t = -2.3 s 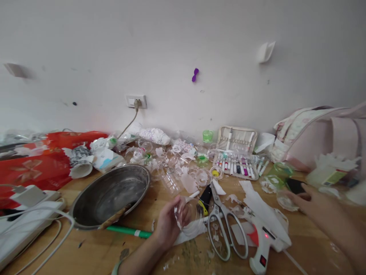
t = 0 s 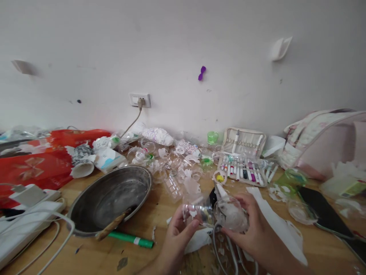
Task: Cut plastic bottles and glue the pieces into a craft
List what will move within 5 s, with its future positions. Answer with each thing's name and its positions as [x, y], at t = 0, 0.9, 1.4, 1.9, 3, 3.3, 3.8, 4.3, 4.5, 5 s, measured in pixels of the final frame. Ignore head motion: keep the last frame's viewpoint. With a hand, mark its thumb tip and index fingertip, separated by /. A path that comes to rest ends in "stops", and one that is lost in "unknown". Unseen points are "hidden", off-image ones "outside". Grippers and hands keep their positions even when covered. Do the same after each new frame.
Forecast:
clear plastic bottle body section: [197, 212] [203, 218] [192, 244] [211, 260] stops
clear plastic bottle top with white scraps: [231, 215] [230, 228] [228, 223] [206, 226] [209, 235] [207, 233] [210, 239] [212, 246] [215, 246] [204, 228]
left hand: [199, 220]/[196, 213] [192, 209]/[193, 208] [187, 205]/[191, 223] [212, 236]/[215, 243] [214, 246]/[217, 250] [217, 253]/[224, 259] [220, 259]/[224, 262] [221, 272]/[224, 272] [224, 274]/[227, 271] [202, 234]/[207, 238]
right hand: [227, 223]/[233, 198] [225, 241]/[229, 212] [230, 239]/[235, 209] [221, 237]/[220, 229] [232, 236]/[230, 238] [227, 244]/[221, 237] [233, 232]/[230, 234] [228, 239]/[225, 243] [231, 226]/[229, 235] [230, 227]/[227, 232]

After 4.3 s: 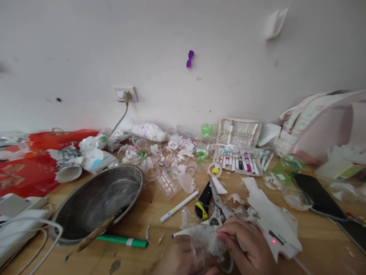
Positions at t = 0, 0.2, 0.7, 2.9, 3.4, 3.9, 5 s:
clear plastic bottle top with white scraps: [204, 244] [206, 245] [194, 227] [196, 231] [193, 225] [193, 226] [200, 230]
left hand: [215, 268]/[218, 266] [217, 271]/[222, 266] [193, 234]/[199, 236] unknown
right hand: [222, 235]/[218, 239] [224, 221]/[223, 230] [223, 222]/[220, 228] [215, 235]/[216, 244] [216, 229]/[220, 240] [219, 224]/[222, 234] [216, 229]/[215, 209]

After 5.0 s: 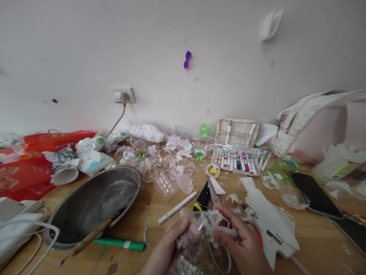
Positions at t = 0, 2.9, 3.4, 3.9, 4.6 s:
clear plastic bottle body section: [192, 267] [192, 267] [192, 267] [192, 267] [201, 238]
clear plastic bottle top with white scraps: [197, 231] [194, 226] [199, 235] [225, 225] [222, 229]
left hand: [194, 218]/[198, 221] [192, 211]/[197, 219] [195, 221]/[201, 227] [205, 260]/[190, 239] [212, 266]/[195, 205]

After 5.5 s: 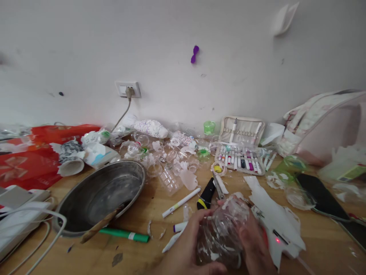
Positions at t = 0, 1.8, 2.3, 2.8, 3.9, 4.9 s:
clear plastic bottle body section: [214, 243] [203, 237] [209, 237] [213, 241] [210, 251] [207, 232]
clear plastic bottle top with white scraps: [233, 216] hidden [236, 228] [241, 238] [223, 223] [232, 228]
left hand: outside/[216, 214] [213, 254]/[210, 216] [218, 259]/[209, 215] [209, 259]/[208, 231] [209, 238]/[216, 213] [202, 245]/[206, 216]

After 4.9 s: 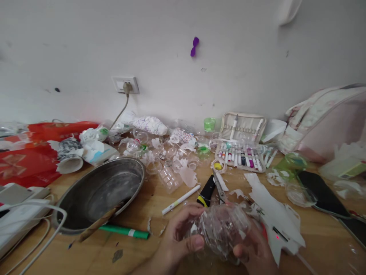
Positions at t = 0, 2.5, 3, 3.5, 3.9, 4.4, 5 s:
clear plastic bottle body section: [207, 231] [206, 241] [202, 245] [207, 244] [185, 217] [183, 215] [180, 241]
clear plastic bottle top with white scraps: [232, 226] [215, 217] [213, 211] [211, 200] [182, 181] [180, 182] [183, 194]
smartphone in a pale green case: [321, 193] [313, 189] [312, 198] [311, 216] [222, 222] [216, 226] [221, 233]
left hand: [202, 244]/[206, 215] [198, 231]/[204, 200] [189, 216]/[206, 199] [186, 210]/[208, 203] [167, 192]/[184, 185] [169, 192]/[186, 186] [165, 202]/[185, 192]
right hand: [242, 247]/[232, 206] [323, 178]/[320, 186] unknown

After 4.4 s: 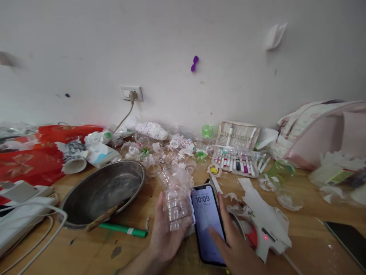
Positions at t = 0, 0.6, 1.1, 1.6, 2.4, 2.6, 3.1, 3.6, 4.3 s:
clear plastic bottle body section: [178, 212] [176, 233] [176, 236] [175, 229] [174, 218] [175, 221] [173, 235] stops
clear plastic bottle top with white scraps: [177, 183] [179, 192] [179, 193] [178, 190] [177, 184] [177, 186] [177, 191] stops
smartphone in a pale green case: [209, 225] [213, 230] [214, 231] [209, 229] stops
left hand: [167, 191]/[182, 186] [163, 199]/[181, 191] [161, 204]/[180, 192] [162, 196]/[182, 188] [163, 193]/[181, 185] [163, 195]/[181, 187] [162, 202]/[181, 190] stops
right hand: [212, 228]/[218, 195] [213, 221]/[214, 204] [214, 221]/[213, 205] [218, 241]/[210, 203] unknown

